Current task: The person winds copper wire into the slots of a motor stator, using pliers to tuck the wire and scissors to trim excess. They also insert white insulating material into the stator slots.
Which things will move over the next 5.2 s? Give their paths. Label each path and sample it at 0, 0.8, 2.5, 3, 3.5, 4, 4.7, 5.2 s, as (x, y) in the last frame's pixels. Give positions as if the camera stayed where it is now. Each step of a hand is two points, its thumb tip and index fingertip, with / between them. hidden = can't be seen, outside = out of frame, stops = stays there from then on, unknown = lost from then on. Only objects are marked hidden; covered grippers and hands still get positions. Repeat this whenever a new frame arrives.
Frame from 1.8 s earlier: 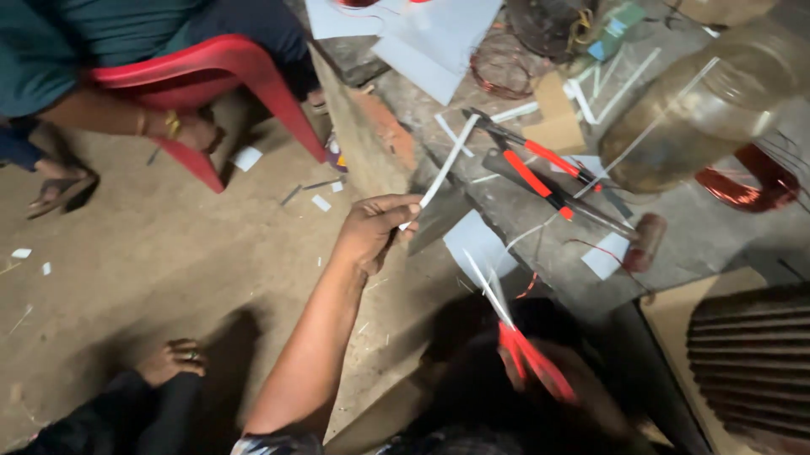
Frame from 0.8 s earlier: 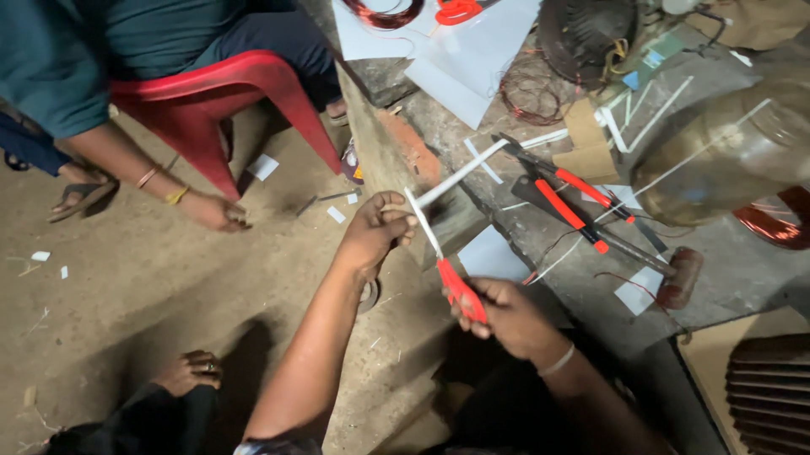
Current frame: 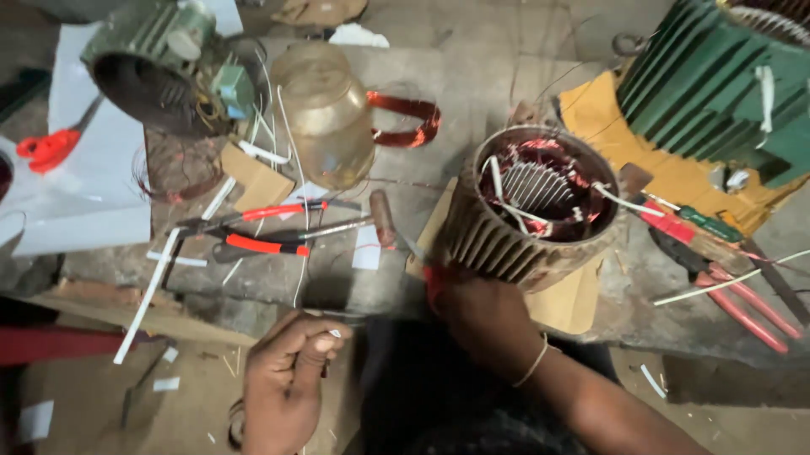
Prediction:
red-handled scissors: (433, 281) (457, 287) stops
short white sleeve piece: (334, 334) (379, 283) hidden hidden hidden hidden hidden hidden
hacksaw blade with orange end: (777, 281) outside hidden hidden hidden hidden hidden (606, 383)
left hand: (329, 333)/(345, 330) (397, 280)/(391, 271) unknown
right hand: (453, 306)/(451, 305) (806, 346)/(802, 325) unknown

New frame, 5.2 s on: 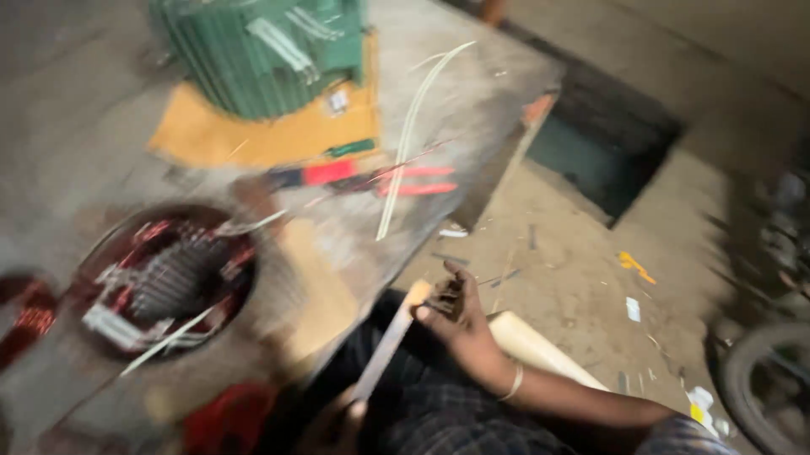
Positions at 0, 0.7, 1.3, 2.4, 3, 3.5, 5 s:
hacksaw blade with orange end: (390, 344) (505, 289) (561, 217) (371, 359) (377, 348) hidden hidden
copper lead wire: (95, 398) hidden hidden (359, 284) (361, 283) hidden hidden
left hand: (379, 373)/(374, 358) (393, 248)/(389, 232) (352, 250)/(358, 224) (303, 333)/(302, 313) (302, 336)/(301, 320) (308, 334)/(304, 313) (307, 333)/(304, 312)
right hand: (423, 314)/(443, 271) (456, 337)/(443, 325) (485, 257)/(480, 252) (349, 344)/(376, 331) (344, 340)/(374, 325) (356, 337)/(354, 324) (352, 339)/(356, 322)

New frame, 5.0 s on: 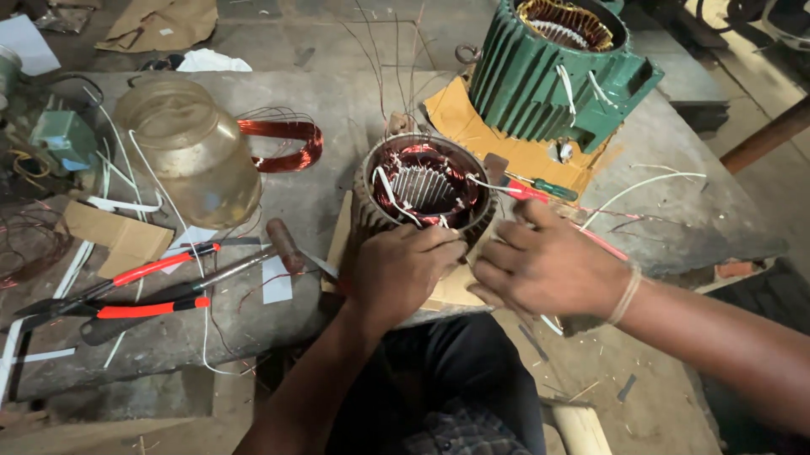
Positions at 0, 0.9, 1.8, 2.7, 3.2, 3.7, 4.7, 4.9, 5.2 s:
hacksaw blade with orange end: hidden (565, 261) (500, 295) (503, 339) (518, 346) (515, 329) hidden hidden hidden
copper lead wire: hidden (484, 269) (516, 261) (496, 248) (540, 261) (484, 250) (484, 260) (484, 257) (492, 289)
left hand: (452, 264)/(462, 248) (455, 256)/(464, 241) (466, 255)/(477, 247) (471, 249)/(478, 244) (472, 250)/(472, 244) (466, 247)/(471, 242) (453, 259)/(471, 249) (455, 256)/(469, 247) (469, 254)/(466, 249)
right hand: (484, 284)/(498, 272) (475, 277)/(507, 280) (503, 302)/(498, 274) (509, 263)/(499, 248) (509, 259)/(500, 244) (480, 285)/(480, 260) (486, 283)/(485, 261) (502, 289)/(501, 259) (543, 270)/(528, 256)

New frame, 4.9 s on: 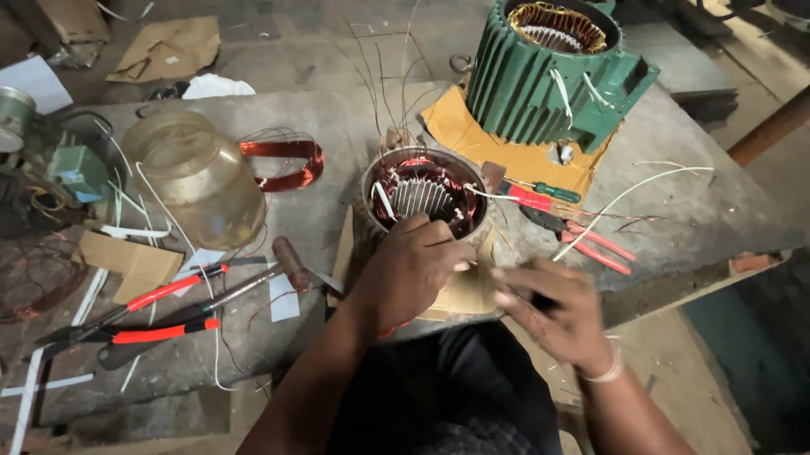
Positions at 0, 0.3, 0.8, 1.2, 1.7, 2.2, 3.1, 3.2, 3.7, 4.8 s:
hacksaw blade with orange end: hidden hidden (578, 216) (567, 226) (574, 265) (519, 309) (510, 323) (509, 341) (515, 341) (517, 287)
copper lead wire: (483, 268) (492, 300) (492, 314) (489, 306) (487, 292) (487, 289) (496, 269) (496, 266) (497, 260) (481, 264)
right hand: (504, 300)/(501, 270) (545, 279)/(529, 265) (489, 292)/(503, 284) (480, 298)/(496, 289) (501, 308)/(523, 290) (487, 293)/(508, 297) (488, 298)/(490, 263) (485, 296)/(483, 260) (499, 289)/(498, 261) (484, 294)/(478, 268)

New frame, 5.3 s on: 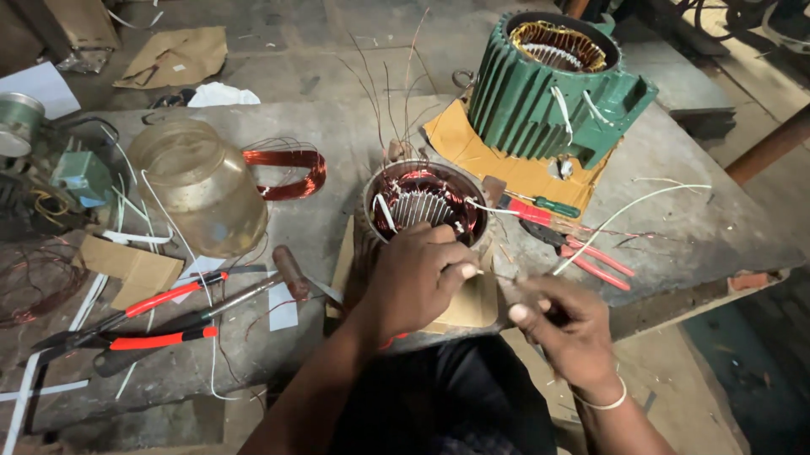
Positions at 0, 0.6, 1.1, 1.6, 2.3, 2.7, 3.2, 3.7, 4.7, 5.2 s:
hacksaw blade with orange end: (519, 310) (529, 358) (532, 363) (490, 300) (491, 281) (505, 295) (509, 323) (505, 369) (508, 295) (526, 344)
copper lead wire: (496, 276) (526, 270) (515, 288) (502, 312) (515, 305) (496, 300) (500, 293) (505, 273) (496, 282) (495, 273)
left hand: (467, 266)/(472, 263) (467, 268)/(474, 260) (464, 274)/(477, 269) (454, 279)/(464, 276) (459, 277)/(466, 273) (459, 277)/(466, 274) (466, 283)/(475, 273) (476, 277)/(467, 272) (466, 268)/(468, 268) (467, 262)/(467, 260)
right hand: (501, 305)/(505, 270) (520, 287)/(512, 270) (527, 314)/(515, 309) (475, 292)/(499, 282) (470, 287)/(481, 298) (476, 292)/(500, 299) (507, 311)/(499, 299) (501, 293)/(487, 270) (494, 306)/(497, 273) (510, 298)/(513, 280)

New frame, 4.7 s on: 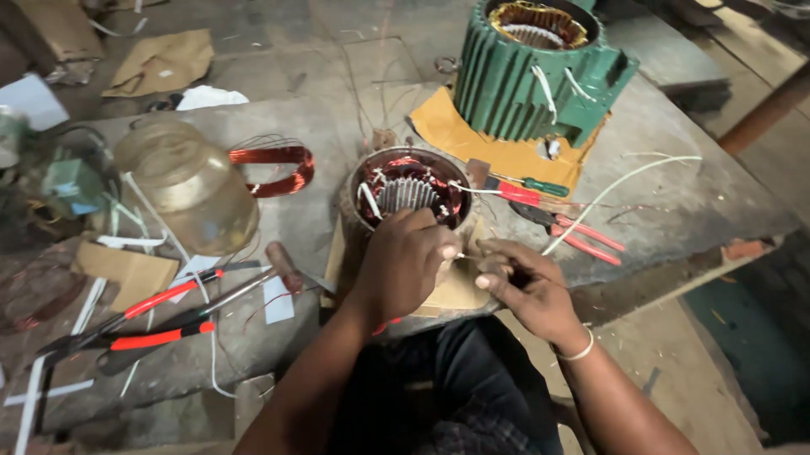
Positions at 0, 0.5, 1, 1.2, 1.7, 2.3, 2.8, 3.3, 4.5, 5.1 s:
short white sleeve piece: hidden hidden hidden hidden (219, 316) (262, 312) (208, 295) (206, 293) (416, 208) hidden
hacksaw blade with orange end: (494, 272) (512, 317) (576, 226) (537, 241) (537, 241) (537, 241) (537, 241) (537, 241) (537, 241) hidden
copper lead wire: (481, 259) (477, 249) (523, 264) (488, 268) (397, 277) (284, 289) (266, 297) (266, 300) (427, 216) hidden
left hand: (449, 246)/(451, 246) (450, 240)/(450, 239) (484, 265)/(486, 253) (451, 277)/(453, 262) (245, 309)/(221, 267) (242, 295)/(248, 275) (219, 306)/(194, 259) (223, 302)/(214, 272) (418, 214)/(422, 202) (407, 228)/(426, 210)
right hand: (481, 283)/(483, 251) (496, 274)/(498, 257) (520, 230)/(511, 202) (504, 237)/(500, 219) (335, 286)/(299, 283) (288, 297)/(286, 295) (285, 306)/(287, 300) (283, 311)/(287, 298) (438, 215)/(437, 202) (553, 183)/(538, 200)

